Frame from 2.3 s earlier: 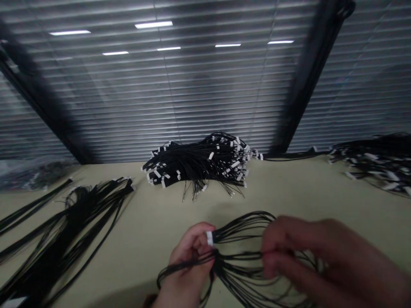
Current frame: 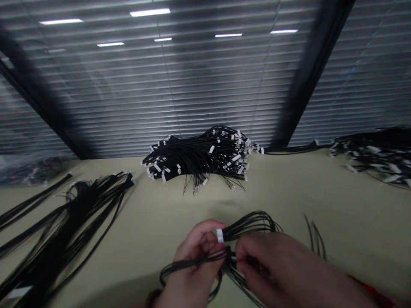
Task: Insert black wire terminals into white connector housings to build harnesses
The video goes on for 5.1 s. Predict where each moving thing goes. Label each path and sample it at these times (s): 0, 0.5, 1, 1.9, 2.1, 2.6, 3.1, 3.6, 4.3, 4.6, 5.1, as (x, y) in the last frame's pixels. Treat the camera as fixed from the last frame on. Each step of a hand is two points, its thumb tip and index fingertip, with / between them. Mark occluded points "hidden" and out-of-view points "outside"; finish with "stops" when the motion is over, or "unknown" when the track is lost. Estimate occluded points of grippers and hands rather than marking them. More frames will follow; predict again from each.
black wire harness with white connector: (229, 254) (228, 250) (231, 263) (229, 264) (232, 268) (236, 272) (225, 249) (227, 253) (225, 258) (224, 254) (222, 252)
left hand: (225, 245)/(222, 232) (220, 234)/(216, 223) (219, 248)/(220, 235) (218, 252)/(217, 236) (222, 260)/(224, 242) (228, 266)/(231, 249) (223, 238)/(218, 220) (222, 240)/(218, 224) (225, 253)/(215, 233) (224, 246)/(213, 228) (222, 245)/(213, 227)
right hand: (250, 264)/(243, 271) (360, 152)/(324, 190) (259, 248)/(262, 265) unknown

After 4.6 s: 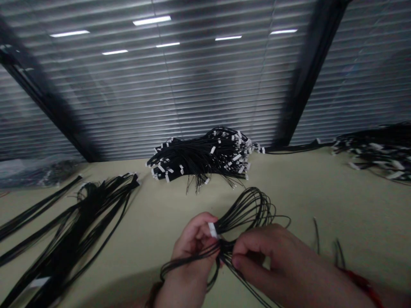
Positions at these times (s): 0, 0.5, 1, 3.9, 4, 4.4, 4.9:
black wire harness with white connector: (225, 246) (223, 244) (224, 246) (234, 262) (233, 258) (232, 249) (231, 252)
left hand: (225, 239)/(214, 223) (223, 237)/(214, 221) (225, 239)/(216, 225) (241, 257)/(232, 243) (238, 253)/(231, 240) (228, 240)/(225, 229) (230, 244)/(224, 231)
right hand: (240, 256)/(242, 277) (239, 262)/(233, 271) (241, 262)/(234, 269) (259, 265)/(241, 269) (253, 262)/(235, 260) (274, 204)/(265, 203) (246, 269)/(239, 278)

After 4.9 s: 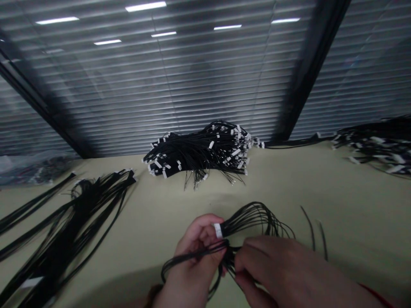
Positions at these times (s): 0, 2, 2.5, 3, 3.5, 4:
black wire harness with white connector: (229, 250) (234, 260) (234, 256) (220, 229) (219, 229) (221, 238)
left hand: (228, 242)/(222, 228) (228, 254)/(228, 243) (228, 245)/(226, 232) (212, 218)/(209, 207) (215, 225)/(211, 210) (222, 231)/(213, 214)

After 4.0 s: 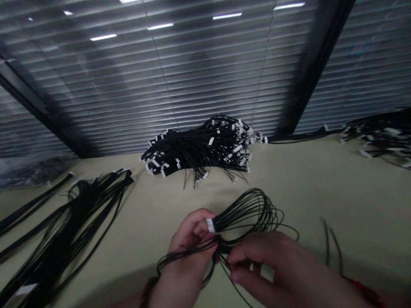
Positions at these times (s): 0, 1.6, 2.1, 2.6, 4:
black wire harness with white connector: (223, 244) (233, 272) (234, 272) (237, 266) (224, 240)
left hand: (224, 237)/(213, 218) (219, 275)/(221, 250) (224, 265)/(222, 248) (238, 262)/(229, 244) (217, 224)/(213, 220)

